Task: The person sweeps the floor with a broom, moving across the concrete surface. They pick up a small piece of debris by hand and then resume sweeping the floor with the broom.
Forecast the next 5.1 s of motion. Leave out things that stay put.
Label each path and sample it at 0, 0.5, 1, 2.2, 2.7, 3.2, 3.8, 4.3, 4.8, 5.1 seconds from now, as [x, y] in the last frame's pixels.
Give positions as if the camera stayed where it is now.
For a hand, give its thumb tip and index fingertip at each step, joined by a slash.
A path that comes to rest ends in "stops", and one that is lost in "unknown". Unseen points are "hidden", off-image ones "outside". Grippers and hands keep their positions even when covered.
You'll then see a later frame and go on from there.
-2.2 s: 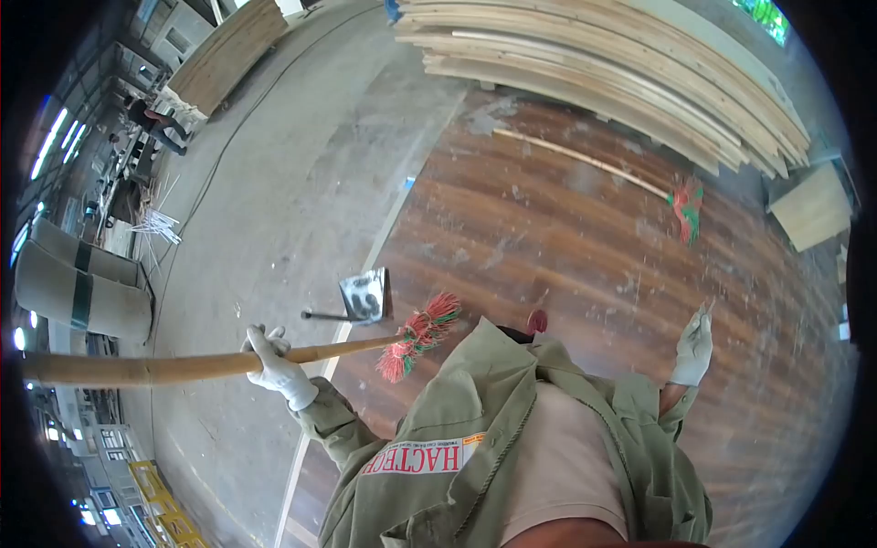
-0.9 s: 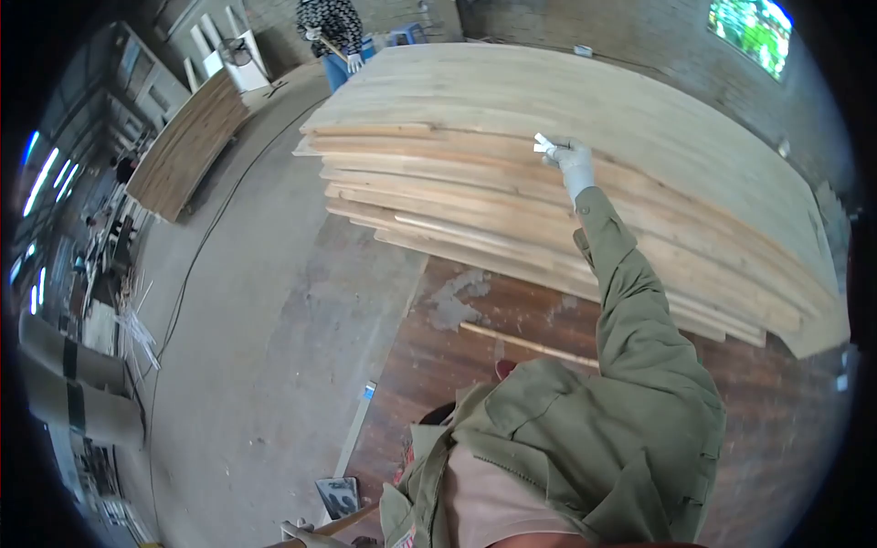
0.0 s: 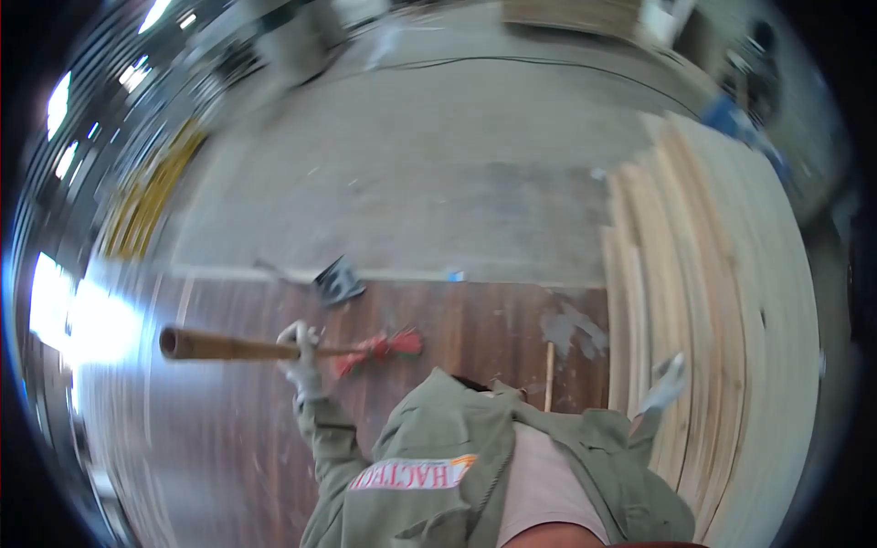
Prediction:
bamboo-handled broom with red and green bristles: [281, 351] [193, 465] [167, 459] [167, 329] [138, 293] [125, 261] [149, 229] [147, 201] [143, 209] [152, 207]
left hand: [300, 331]/[298, 328] [169, 458]/[172, 456] [151, 449]/[156, 453] [171, 334]/[173, 338] [162, 309]/[163, 315] [137, 271]/[137, 272] [160, 239]/[162, 237] [161, 206]/[164, 203] [154, 217]/[154, 215] [163, 219]/[163, 217]
right hand: [679, 358]/[668, 359] [467, 370]/[476, 367] [375, 331]/[384, 328] [219, 267]/[226, 267] [117, 267]/[118, 266] [121, 236]/[119, 237] [141, 214]/[140, 213] [121, 189]/[121, 189] [133, 197]/[133, 194] [143, 193]/[143, 191]

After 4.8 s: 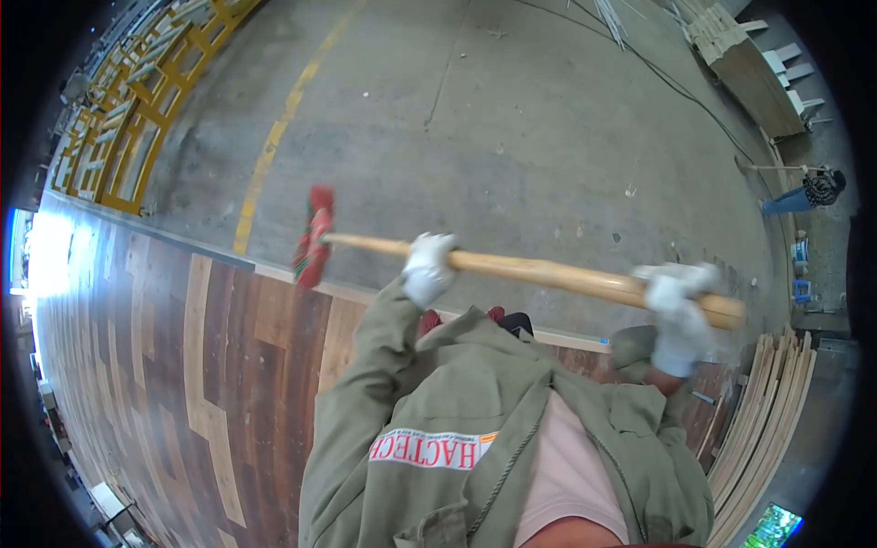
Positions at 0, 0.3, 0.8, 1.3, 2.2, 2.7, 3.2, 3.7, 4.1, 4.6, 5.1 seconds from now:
bamboo-handled broom with red and green bristles: [486, 263] [460, 219] [664, 147] [550, 65] [658, 78] [515, 30] [641, 62] [578, 21] outside [612, 3] outside
left hand: [457, 261]/[459, 251] [422, 235]/[419, 224] [648, 172]/[651, 169] [531, 93]/[533, 87] [655, 90]/[657, 91] [483, 58]/[484, 56] [634, 86]/[637, 88] [568, 37]/[574, 35] [476, 31]/[478, 29] [614, 26]/[619, 27] [521, 2]/[524, 1]
right hand: [671, 306]/[686, 295] [581, 201]/[585, 190] [789, 146]/[792, 141] [715, 74]/[716, 74] [793, 80]/[793, 76] [595, 12]/[597, 11] [746, 50]/[743, 41] [706, 36]/[709, 32] outside outside outside

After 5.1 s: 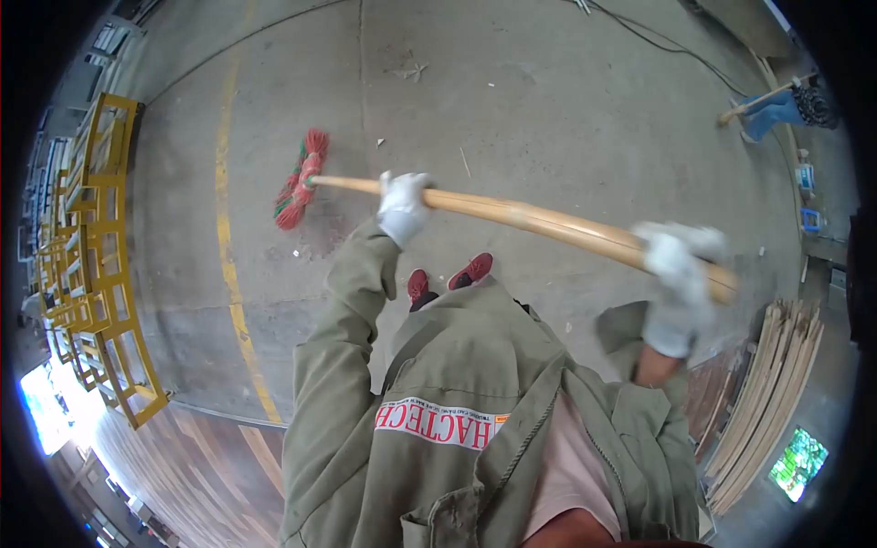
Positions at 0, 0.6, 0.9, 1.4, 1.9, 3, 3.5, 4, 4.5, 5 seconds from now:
bamboo-handled broom with red and green bristles: [466, 204] [679, 228] [680, 240] [477, 77] [639, 39] [658, 20] outside outside outside outside
left hand: [432, 198]/[437, 188] [661, 237]/[667, 230] [665, 234]/[674, 227] [458, 112]/[459, 107] [632, 73]/[644, 77] [657, 56]/[661, 56] outside outside outside outside
right hand: [691, 263]/[692, 245] [826, 404]/[834, 376] unknown

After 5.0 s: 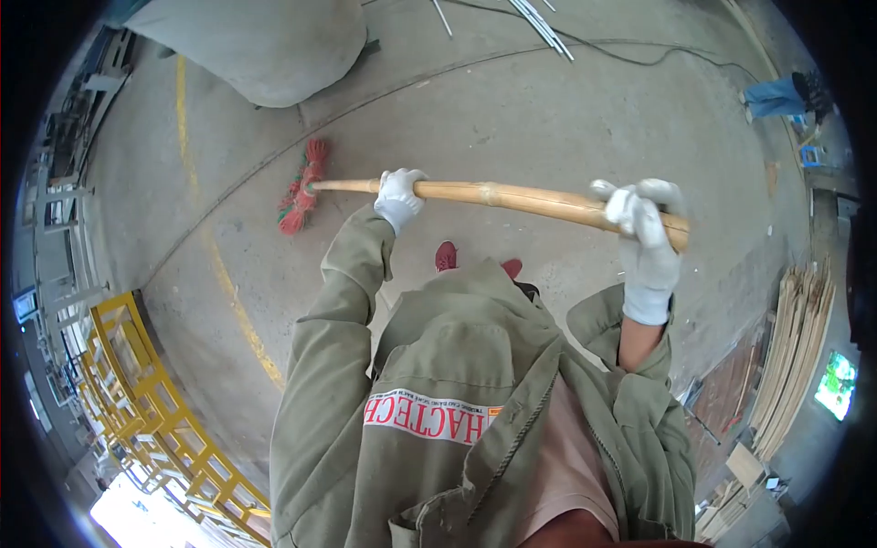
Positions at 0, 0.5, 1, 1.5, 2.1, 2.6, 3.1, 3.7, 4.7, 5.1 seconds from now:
bamboo-handled broom with red and green bristles: [452, 190] [713, 189] [538, 51] [553, 17] [727, 86] [752, 87] [735, 42] outside [685, 46] outside
left hand: [430, 192]/[436, 181] [694, 208]/[697, 205] [504, 84]/[511, 73] [531, 57]/[542, 52] [709, 107]/[715, 109] [724, 124]/[730, 127] [703, 67]/[707, 71] [592, 6]/[598, 22] [660, 60]/[662, 66] outside

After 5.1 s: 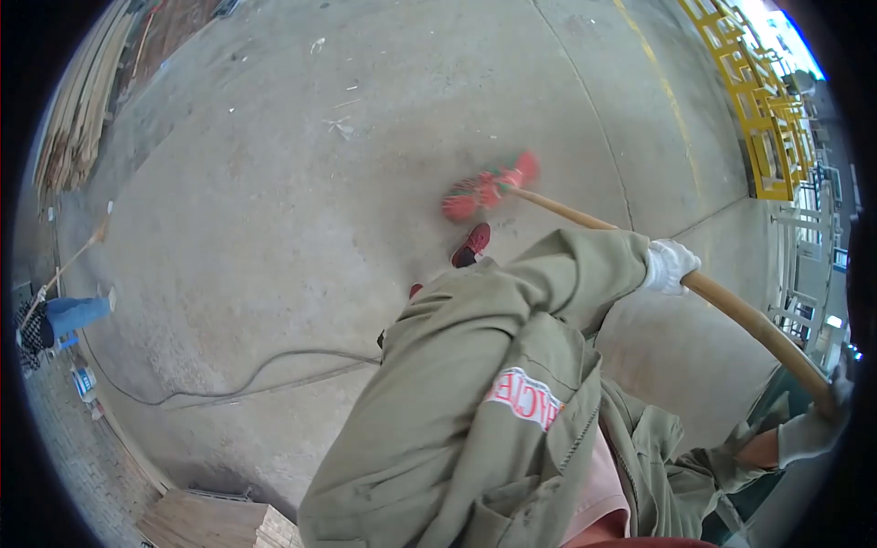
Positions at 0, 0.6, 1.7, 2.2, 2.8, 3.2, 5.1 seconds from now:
bamboo-handled broom with red and green bristles: [692, 279] [549, 121] [706, 250] [509, 73] [614, 113] [657, 88] [306, 89]
left hand: [681, 291]/[682, 275] [547, 146]/[541, 135] [693, 262]/[693, 254] [485, 101]/[482, 96] [634, 131]/[633, 123] [654, 104]/[650, 100] outside/[265, 7]

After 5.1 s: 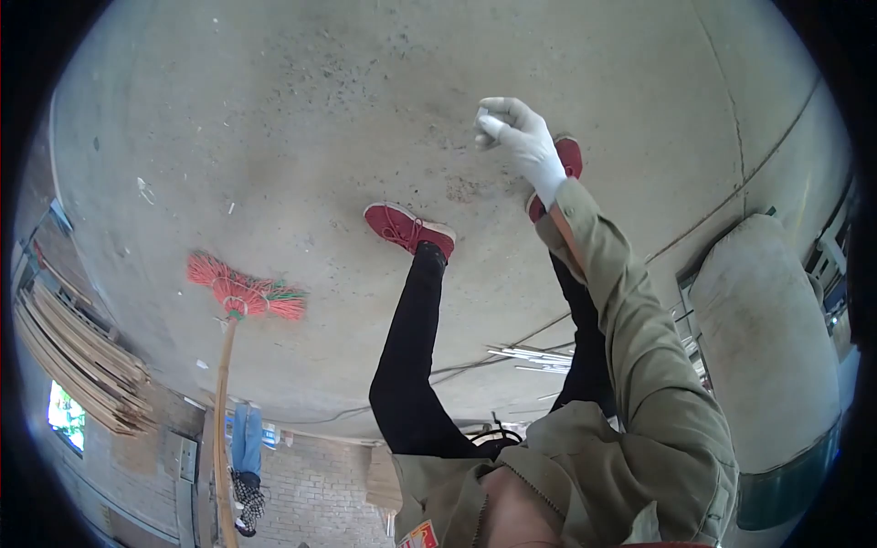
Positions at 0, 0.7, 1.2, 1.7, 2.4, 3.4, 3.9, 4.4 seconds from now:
bamboo-handled broom with red and green bristles: [222, 397] outside outside hidden hidden hidden hidden hidden

